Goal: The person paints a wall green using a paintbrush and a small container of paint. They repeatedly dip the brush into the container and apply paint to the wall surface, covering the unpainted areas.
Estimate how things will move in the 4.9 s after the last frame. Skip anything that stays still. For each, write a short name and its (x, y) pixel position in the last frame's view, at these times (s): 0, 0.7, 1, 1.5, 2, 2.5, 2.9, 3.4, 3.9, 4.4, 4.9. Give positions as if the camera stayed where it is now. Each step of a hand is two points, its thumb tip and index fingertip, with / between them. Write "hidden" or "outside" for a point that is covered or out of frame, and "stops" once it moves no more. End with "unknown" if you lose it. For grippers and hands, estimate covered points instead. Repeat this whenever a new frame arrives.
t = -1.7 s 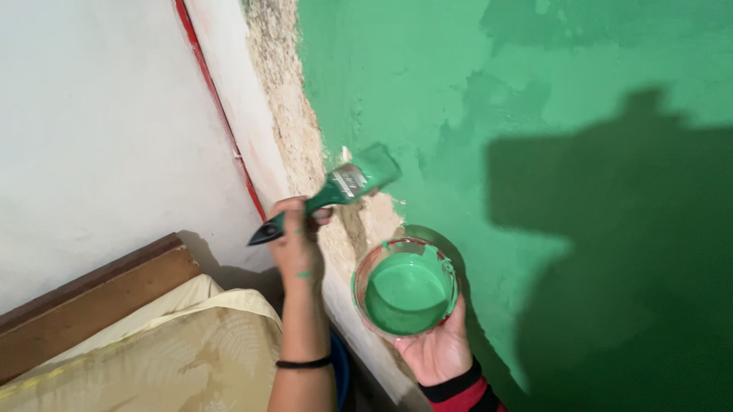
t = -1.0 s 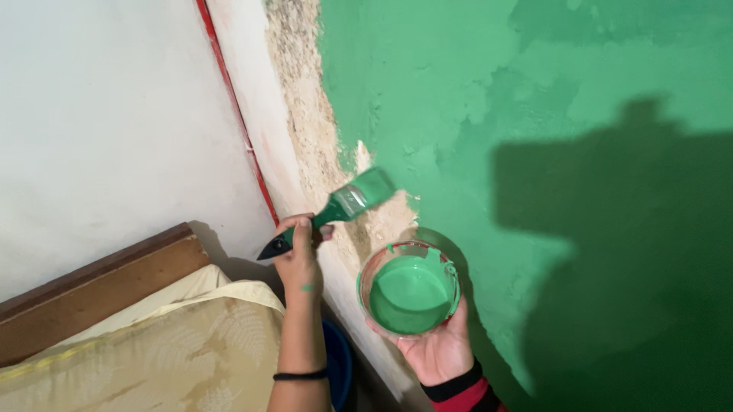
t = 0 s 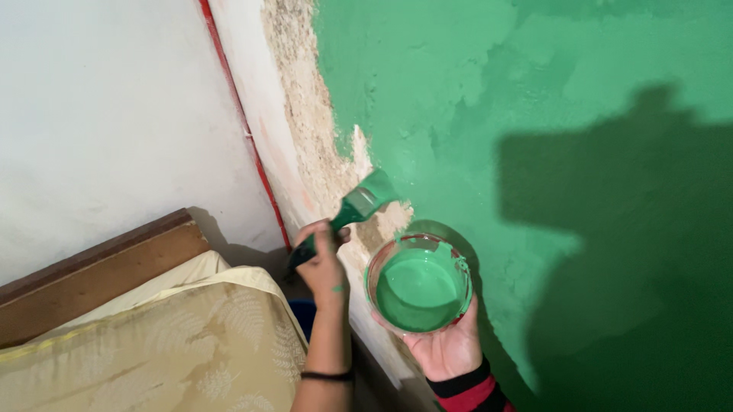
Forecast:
green and black paintbrush: (344, 217) (345, 217) (360, 238) (341, 257) (329, 250) (326, 187) (324, 182) (315, 200) (318, 211) (332, 203) (317, 215)
small clear paint container: (418, 284) (417, 285) (419, 287) (413, 287) (412, 276) (417, 268) (420, 278) (417, 276) (422, 278) (417, 287) (419, 300)
left hand: (324, 225)/(330, 223) (328, 225)/(332, 224) (338, 240)/(343, 242) (321, 238)/(323, 245) (307, 228)/(316, 237) (296, 197)/(304, 195) (296, 192)/(303, 191) (299, 198)/(306, 199) (303, 210)/(311, 213) (310, 214)/(319, 217) (294, 215)/(302, 217)
right hand: (472, 281)/(419, 257) (470, 280)/(419, 257) (468, 283)/(416, 263) (459, 276)/(409, 257) (459, 272)/(407, 253) (470, 273)/(417, 246) (471, 282)/(421, 258) (464, 281)/(418, 259) (467, 280)/(421, 259) (464, 285)/(416, 268) (467, 295)/(416, 280)

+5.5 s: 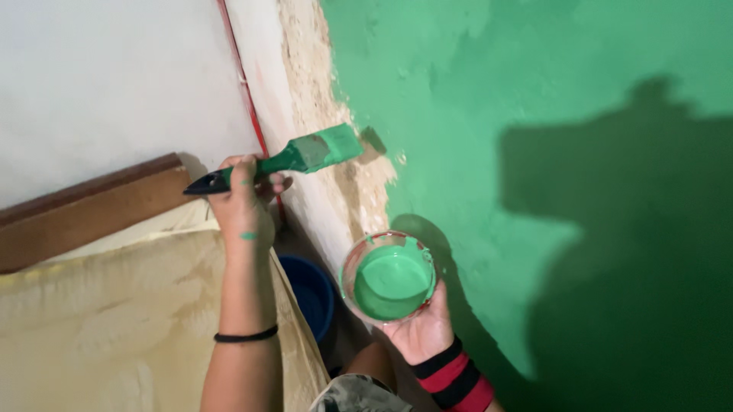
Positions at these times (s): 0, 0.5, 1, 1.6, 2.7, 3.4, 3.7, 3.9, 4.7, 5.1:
green and black paintbrush: (277, 164) (260, 162) (273, 197) (229, 141) (243, 111) (225, 116) (223, 110) (213, 118) (237, 150) (244, 143)
small clear paint container: (388, 278) (338, 262) (344, 260) (301, 210) (298, 183) (301, 260) (299, 271) (298, 260) (301, 265) (303, 275)
left hand: (244, 156)/(254, 160) (229, 150)/(238, 155) (248, 172)/(262, 178) (222, 121)/(229, 134) (230, 108)/(236, 111) (225, 122)/(223, 120) (224, 113)/(221, 111) (219, 117)/(211, 114) (238, 157)/(231, 150) (248, 157)/(240, 153)
right hand: (437, 267)/(389, 248) (388, 249)/(351, 225) (398, 235)/(375, 204) (328, 219)/(322, 185) (306, 202)/(321, 169) (298, 281)/(328, 251) (296, 293)/(328, 260) (295, 283)/(328, 250) (300, 292)/(330, 255) (302, 303)/(331, 265)

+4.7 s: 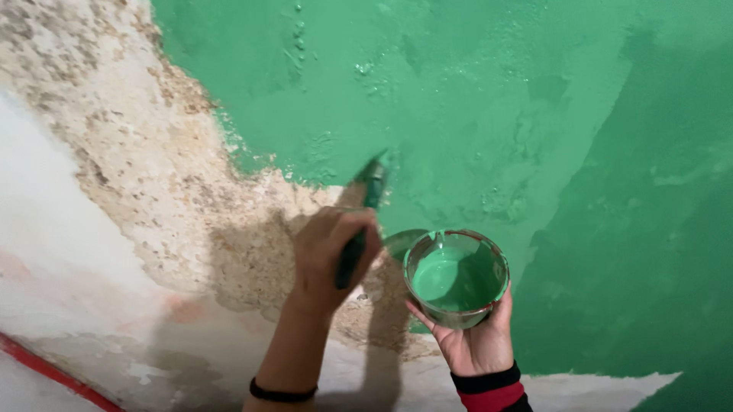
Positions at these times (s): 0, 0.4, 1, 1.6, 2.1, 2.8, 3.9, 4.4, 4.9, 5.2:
green and black paintbrush: (365, 213) (354, 206) (361, 212) (268, 215) (317, 261) (354, 205) (286, 237) (277, 224) (281, 230) (267, 220)
small clear paint container: (456, 278) (466, 282) (457, 280) (438, 280) (441, 284) (444, 281) (437, 283) (418, 288) stops
left hand: (366, 222)/(361, 218) (369, 216)/(365, 216) (369, 223)/(366, 219) (277, 220)/(270, 212) (320, 284)/(325, 252) (351, 230)/(366, 199) (278, 238)/(273, 222) (280, 238)/(275, 221) (281, 233)/(280, 218) (266, 225)/(262, 212)
right hand: (507, 274)/(459, 249) (515, 280)/(467, 253) (504, 278)/(457, 254) (483, 275)/(438, 254) (483, 277)/(439, 259) (489, 276)/(444, 256) (482, 276)/(438, 261) (461, 276)/(419, 263) stops

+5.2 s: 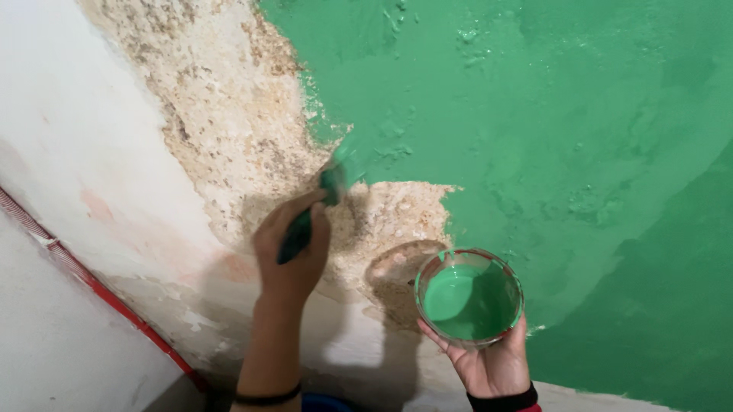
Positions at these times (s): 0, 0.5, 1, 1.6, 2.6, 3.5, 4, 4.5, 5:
green and black paintbrush: (322, 199) (317, 241) (435, 302) (371, 252) (366, 246) (423, 238) (405, 265) (379, 266) (382, 268)
small clear paint container: (470, 298) (460, 313) (468, 333) (453, 275) (490, 308) (504, 317) (502, 316) (492, 313) (488, 311)
left hand: (320, 204)/(319, 190) (315, 239)/(320, 229) (442, 290)/(426, 302) (361, 256)/(369, 248) (374, 253)/(371, 248) (410, 279)/(424, 240) (399, 287)/(412, 259) (371, 293)/(387, 265) (375, 288)/(389, 260)
right hand: (520, 296)/(471, 270) (512, 313)/(468, 288) (515, 331)/(475, 306) (510, 280)/(460, 252) (541, 310)/(493, 280) (556, 321)/(508, 289) (550, 318)/(504, 289) (540, 315)/(493, 286) (535, 311)/(490, 284)

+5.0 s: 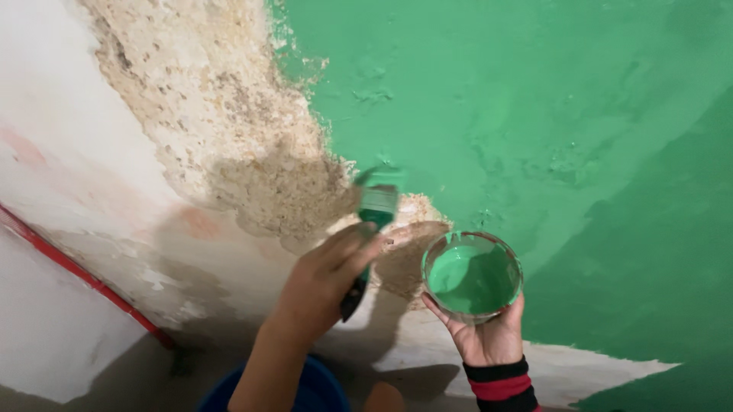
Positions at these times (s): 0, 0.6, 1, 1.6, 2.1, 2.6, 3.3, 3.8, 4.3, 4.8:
green and black paintbrush: (368, 238) (334, 172) (340, 219) (315, 220) (340, 226) (317, 157) (344, 293) (419, 334) (371, 300) (368, 259)
small clear paint container: (472, 277) (462, 275) (460, 275) (457, 277) (459, 280) (463, 284) (461, 315) (463, 356) (448, 292) (479, 272)
left hand: (360, 259)/(375, 230) (333, 209)/(343, 181) (332, 249)/(336, 220) (324, 246)/(329, 215) (332, 253)/(338, 218) (319, 198)/(320, 164) (336, 298)/(341, 286) (422, 322)/(418, 326) (353, 302)/(363, 294) (369, 269)/(368, 260)
right hand: (518, 276)/(473, 251) (511, 276)/(465, 250) (507, 273)/(462, 248) (503, 273)/(459, 249) (506, 278)/(461, 253) (510, 282)/(466, 258) (506, 307)/(467, 283) (504, 345)/(468, 322) (489, 288)/(448, 265) (521, 278)/(481, 252)

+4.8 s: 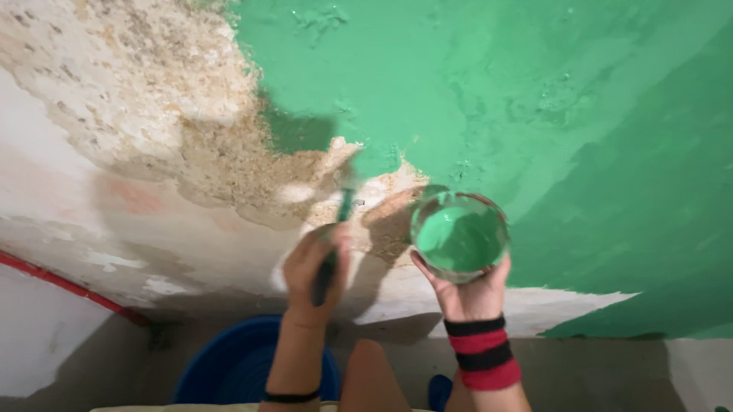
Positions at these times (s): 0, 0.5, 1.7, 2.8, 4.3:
green and black paintbrush: (340, 229) (385, 219) (380, 212) (343, 224) (332, 223)
small clear paint container: (460, 235) (477, 252) (459, 257) (441, 257) (444, 261)
left hand: (342, 240)/(340, 231) (394, 244)/(392, 229) (389, 236)/(391, 218) (349, 233)/(350, 218) (333, 242)/(329, 232)
right hand: (505, 239)/(461, 212) (522, 253)/(477, 225) (505, 255)/(460, 228) (485, 252)/(441, 228) (490, 258)/(447, 234)

